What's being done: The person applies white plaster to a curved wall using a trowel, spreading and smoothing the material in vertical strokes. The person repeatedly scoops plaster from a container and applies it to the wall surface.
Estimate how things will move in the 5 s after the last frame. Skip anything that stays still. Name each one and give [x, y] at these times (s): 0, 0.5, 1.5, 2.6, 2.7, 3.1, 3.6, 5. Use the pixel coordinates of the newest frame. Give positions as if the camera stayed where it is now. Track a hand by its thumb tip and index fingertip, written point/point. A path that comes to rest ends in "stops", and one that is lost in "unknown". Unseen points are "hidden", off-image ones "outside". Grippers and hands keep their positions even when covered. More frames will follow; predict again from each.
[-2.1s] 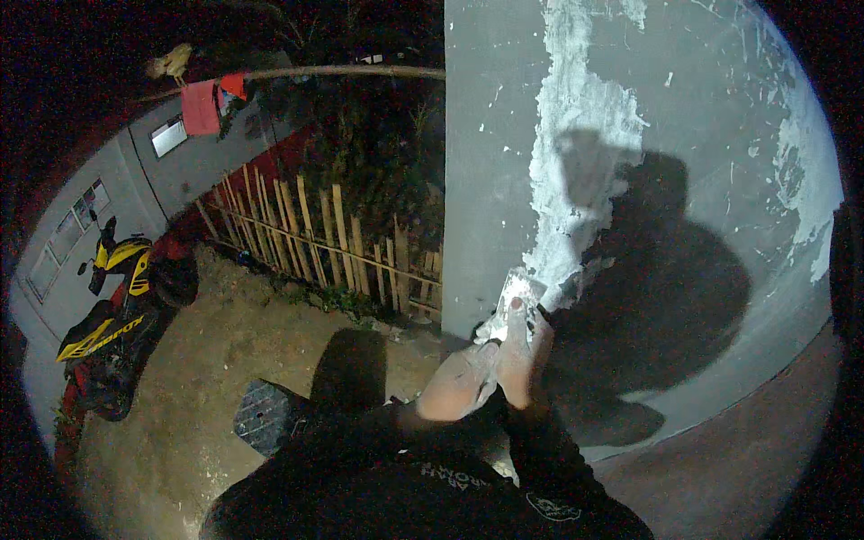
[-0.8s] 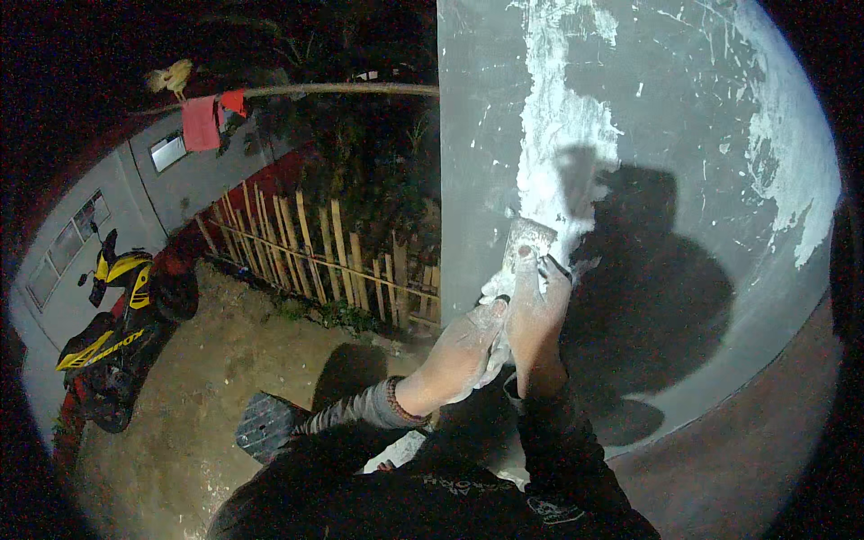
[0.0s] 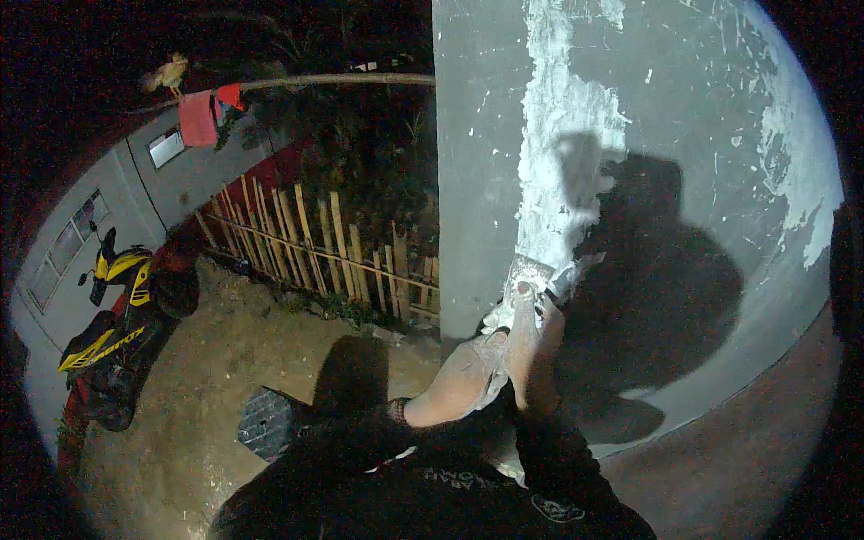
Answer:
metal putty knife scraper: [525, 285] [526, 308] [513, 322] [516, 299] [522, 279] [526, 253] [517, 269] [517, 260]
left hand: [499, 381]/[503, 352] [505, 381]/[509, 349] [493, 385]/[494, 366] [497, 368]/[500, 339] [496, 369]/[495, 349] [491, 356]/[497, 318] [494, 350]/[500, 323] [490, 323]/[493, 325]
right hand: [522, 296]/[513, 307] [525, 303]/[512, 314] [513, 326]/[498, 338] [518, 293]/[507, 295] [519, 292]/[513, 292] [516, 258]/[508, 262] [517, 267]/[522, 264] [511, 257]/[511, 253]

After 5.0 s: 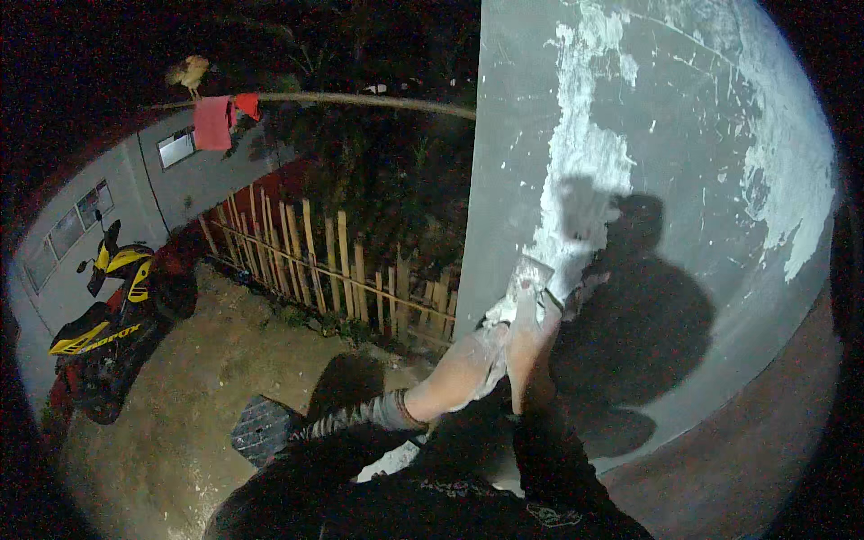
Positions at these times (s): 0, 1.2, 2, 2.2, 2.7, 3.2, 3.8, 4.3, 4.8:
metal putty knife scraper: [528, 281] [545, 215] [558, 158] [564, 130] [569, 57] [550, 226] [525, 440] [515, 386] [513, 325]
left hand: [501, 338]/[502, 341] [509, 278]/[519, 309] [536, 204]/[545, 245] [545, 190]/[555, 209] [555, 101]/[573, 132] [552, 252]/[553, 257] [463, 422]/[463, 415] [477, 425]/[480, 412] [491, 374]/[495, 392]
right hand: [523, 277]/[522, 275] [531, 231]/[528, 235] [539, 170]/[537, 178] [544, 159]/[552, 153] [562, 68]/[560, 91] [550, 206]/[556, 206] [519, 437]/[519, 434] [509, 392]/[496, 399] [518, 329]/[505, 336]

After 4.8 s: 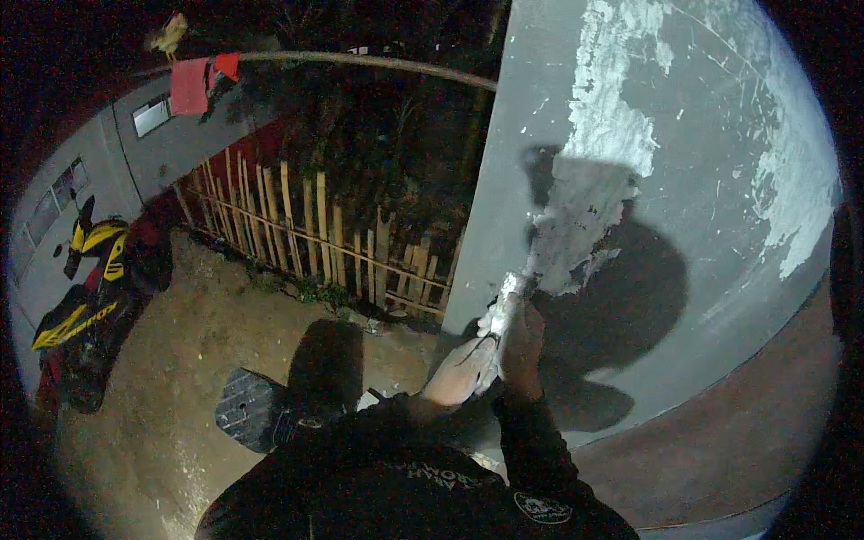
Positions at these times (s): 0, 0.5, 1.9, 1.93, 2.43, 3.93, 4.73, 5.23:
metal putty knife scraper: [510, 294] [507, 289] [521, 288] [522, 286] [526, 280] [554, 253] [551, 241] [551, 238]
left hand: [488, 344]/[491, 362] [484, 348]/[484, 346] [502, 347]/[511, 368] [504, 348]/[512, 365] [515, 361]/[511, 346] [543, 245]/[562, 247] [548, 225]/[572, 235] [546, 217]/[561, 232]
right hand: [515, 298]/[500, 304] [508, 295]/[496, 305] [517, 306]/[507, 324] [518, 304]/[509, 322] [519, 286]/[510, 295] [568, 326]/[575, 300] [560, 318]/[562, 295] [552, 309]/[560, 284]

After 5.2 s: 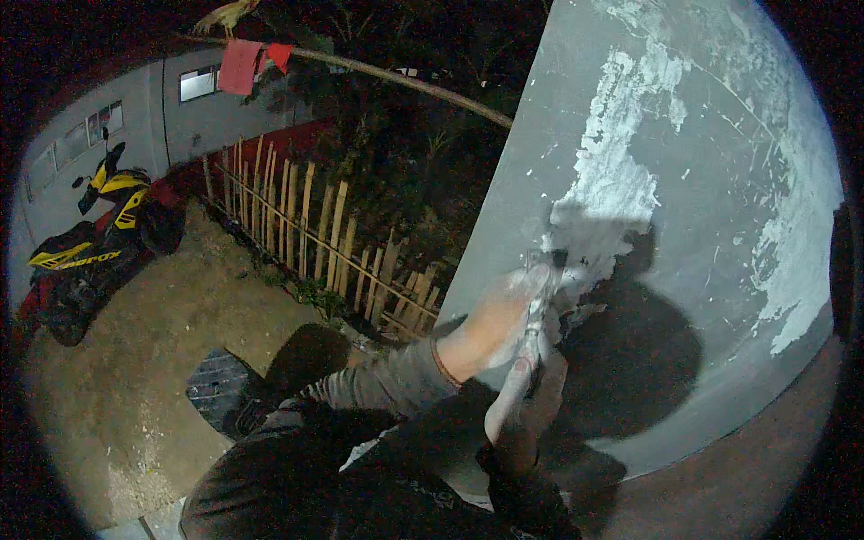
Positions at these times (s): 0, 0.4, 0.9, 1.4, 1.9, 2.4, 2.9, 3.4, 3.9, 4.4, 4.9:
metal putty knife scraper: [541, 283] [554, 254] [565, 221] [548, 239] [557, 209] [572, 167] [585, 140] [524, 381] [485, 462] [497, 414] [433, 414]
left hand: [540, 262]/[554, 280] [547, 235]/[557, 262] [554, 212]/[561, 239] [549, 213]/[552, 239] [554, 182]/[557, 214] [578, 150]/[575, 182] [577, 150]/[591, 137] [507, 177]/[511, 132] [516, 254]/[509, 184] [510, 257]/[498, 186] [501, 262]/[514, 201]
right hand: [529, 353]/[542, 330] [524, 333]/[547, 306] [518, 310]/[542, 281] [518, 304]/[543, 277] [523, 269]/[553, 242] [536, 232]/[553, 217] [550, 188]/[568, 173] [506, 400]/[511, 397] [466, 467]/[480, 462] [482, 430]/[512, 401] [429, 416]/[429, 405]

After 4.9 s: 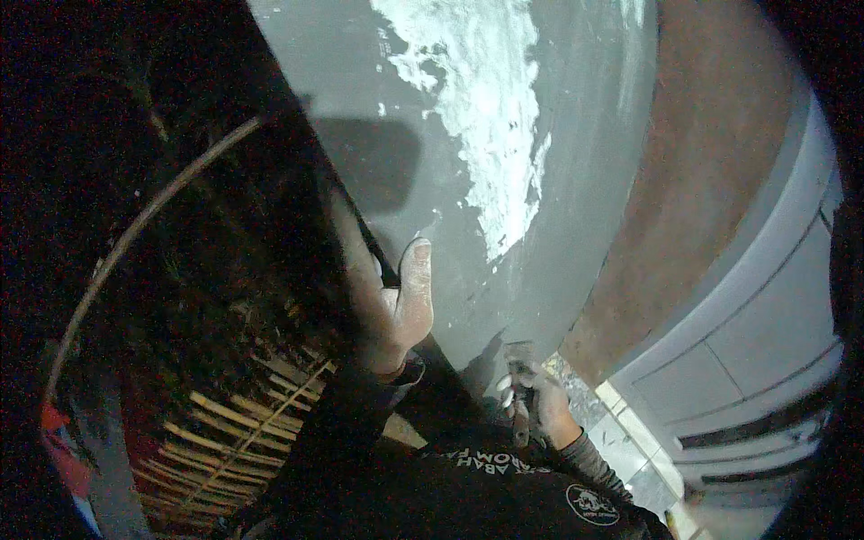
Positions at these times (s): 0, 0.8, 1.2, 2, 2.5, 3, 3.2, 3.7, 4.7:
metal putty knife scraper: [520, 367] [515, 343] [477, 313] [467, 331] [506, 271] [534, 235] [536, 227] [563, 186] [538, 217]
left hand: [412, 243]/[336, 188] [402, 244]/[326, 192] [419, 262]/[340, 189] [436, 264]/[341, 184] [435, 263]/[353, 187] [440, 267]/[349, 182] stops
right hand: [523, 373]/[506, 370] [514, 364]/[517, 328] [478, 344]/[490, 307] [468, 344]/[486, 314] [496, 314]/[515, 285] [528, 270]/[547, 241] [532, 258]/[549, 235] [557, 223]/[571, 199] [537, 244]/[554, 222]

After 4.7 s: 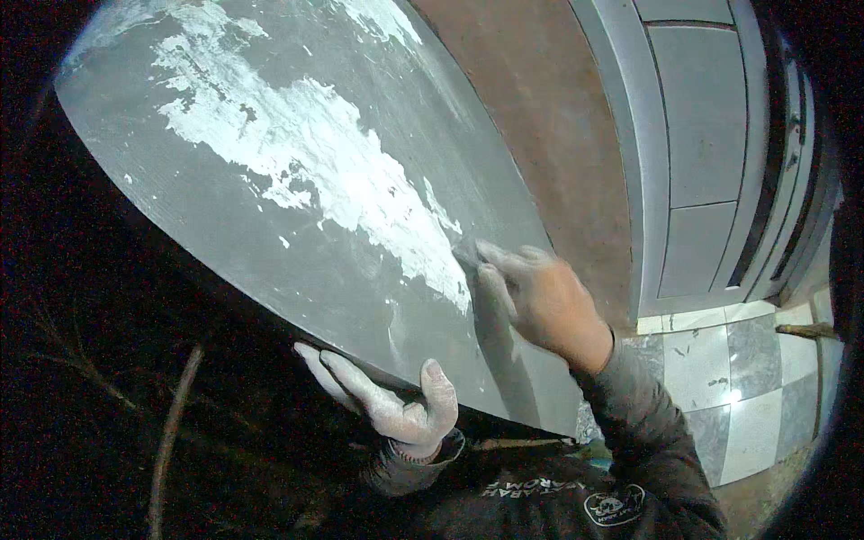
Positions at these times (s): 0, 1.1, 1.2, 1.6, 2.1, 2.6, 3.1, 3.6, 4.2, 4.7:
metal putty knife scraper: [471, 254] [451, 187] [449, 169] [435, 177] [439, 188] [455, 217] [441, 178] [432, 164] [443, 182] [469, 265]
left hand: [434, 358]/[306, 342] [438, 349]/[324, 333] [440, 348]/[330, 329] [400, 288]/[375, 204] [372, 256]/[361, 179] [377, 260]/[368, 201] [373, 261]/[370, 199] [368, 255]/[365, 206] [374, 264]/[360, 211] [372, 262]/[363, 217]
right hand: [489, 274]/[486, 246] [474, 207]/[471, 186] [471, 188]/[466, 169] [459, 205]/[447, 178] [465, 208]/[453, 180] [474, 219]/[462, 197] [462, 201]/[452, 175] [460, 189]/[448, 162] [460, 181]/[449, 162] [486, 270]/[470, 242]

